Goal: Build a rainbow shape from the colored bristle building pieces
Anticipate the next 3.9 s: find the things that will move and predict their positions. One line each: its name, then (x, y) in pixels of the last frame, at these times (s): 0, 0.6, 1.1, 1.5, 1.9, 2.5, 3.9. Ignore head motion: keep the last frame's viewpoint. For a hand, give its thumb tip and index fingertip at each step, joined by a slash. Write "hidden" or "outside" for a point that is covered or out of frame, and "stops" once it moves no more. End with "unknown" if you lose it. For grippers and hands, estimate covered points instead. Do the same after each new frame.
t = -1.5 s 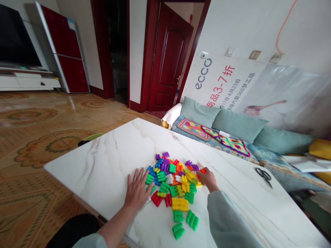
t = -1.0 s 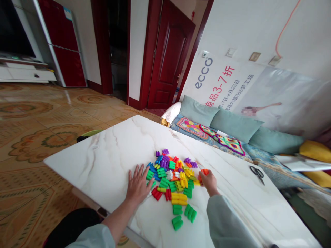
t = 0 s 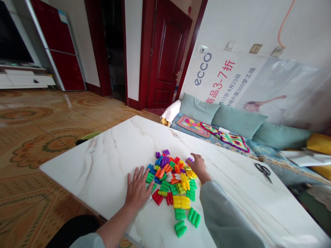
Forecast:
purple building piece: (190, 161) (192, 164) (188, 158) (173, 194) stops
right hand: (188, 160)/(190, 155) (191, 166)/(193, 163) (188, 162)/(188, 164) (188, 173)/(189, 167) (203, 184)/(199, 180) (197, 176)/(190, 167) (190, 175)/(190, 170)

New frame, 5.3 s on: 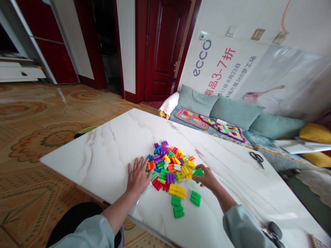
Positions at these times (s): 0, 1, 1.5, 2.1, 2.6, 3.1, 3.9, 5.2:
green building piece: (198, 173) (171, 167) (171, 167) (171, 167) hidden hidden hidden hidden
green building piece: (195, 198) (193, 198) (176, 163) (176, 163) hidden hidden hidden hidden
pair of green building pieces: (177, 207) (177, 207) (177, 207) (178, 206) (178, 172) (178, 162) hidden hidden
right hand: (193, 177)/(194, 170) (191, 201)/(187, 192) (179, 179)/(180, 165) (176, 205)/(170, 196) (176, 172)/(176, 166) (173, 162)/(177, 151) (169, 162)/(174, 154) (183, 192)/(192, 177)

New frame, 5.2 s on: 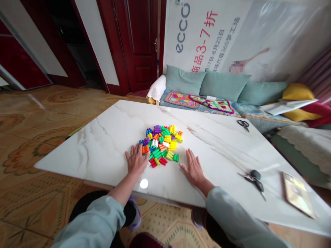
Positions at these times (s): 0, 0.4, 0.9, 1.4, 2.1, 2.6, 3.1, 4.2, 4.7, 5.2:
right hand: (180, 164)/(187, 151) (185, 174)/(189, 160) (186, 173)/(189, 160) stops

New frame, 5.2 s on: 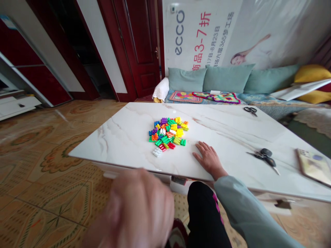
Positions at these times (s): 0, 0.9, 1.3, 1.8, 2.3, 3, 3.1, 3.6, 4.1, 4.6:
yellow building piece: hidden hidden hidden (188, 135) (181, 147) (177, 153) (176, 150) (177, 148) (173, 145) (173, 145)
yellow building piece: hidden hidden hidden (193, 132) (185, 144) (185, 148) (186, 148) (186, 147) (188, 149) (200, 127)
left hand: (158, 191)/(158, 170) (169, 151)/(167, 138) (168, 150)/(166, 139) (168, 150)/(167, 138) (170, 149)/(167, 139) (178, 156)/(182, 147) (176, 153)/(178, 143) stops
right hand: (195, 153)/(196, 145) (192, 140)/(190, 139) (181, 137)/(180, 134) (191, 136)/(191, 137) (182, 148)/(185, 148) (181, 151)/(181, 147) (185, 149)/(183, 146) (183, 149)/(184, 146) (187, 150)/(185, 150) (202, 129)/(200, 129)

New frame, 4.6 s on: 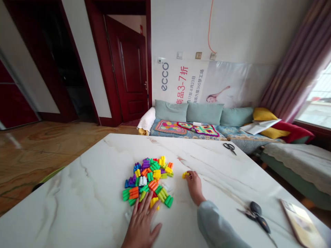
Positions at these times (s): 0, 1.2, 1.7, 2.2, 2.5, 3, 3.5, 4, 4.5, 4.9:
yellow building piece: (185, 175) (176, 167) (176, 167) (176, 167) (176, 167) (176, 167) (176, 167) (176, 167) (174, 166) (172, 168)
yellow building piece: hidden (170, 180) (172, 181) (178, 180) (180, 177) (185, 166) (179, 167) stops
left hand: (156, 221)/(160, 200) (158, 226)/(160, 202) (159, 231)/(160, 202) (159, 226)/(160, 201) (157, 223)/(160, 201) stops
right hand: (188, 175)/(186, 174) (173, 185)/(170, 181) (174, 183)/(174, 177) (180, 181)/(181, 180) (182, 177)/(183, 174) (189, 166)/(187, 164) (183, 166)/(181, 164) (179, 168)/(180, 162) (175, 168)/(175, 163) (179, 169)/(176, 164)

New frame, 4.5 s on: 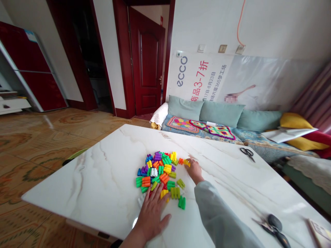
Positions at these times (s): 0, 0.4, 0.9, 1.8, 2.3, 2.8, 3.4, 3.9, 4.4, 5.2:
yellow building piece: (168, 169) (168, 169) (168, 169) (168, 169) (168, 169) (168, 169) (169, 170) (183, 174) (181, 170) (183, 167)
right hand: (186, 165)/(186, 161) (190, 167)/(187, 162) (193, 170)/(184, 158) (184, 170)/(186, 160) (189, 170)/(190, 167) (185, 168)/(185, 164) (172, 169)/(172, 168) (185, 175)/(187, 177) (184, 180)/(178, 175) (181, 177)/(181, 169)

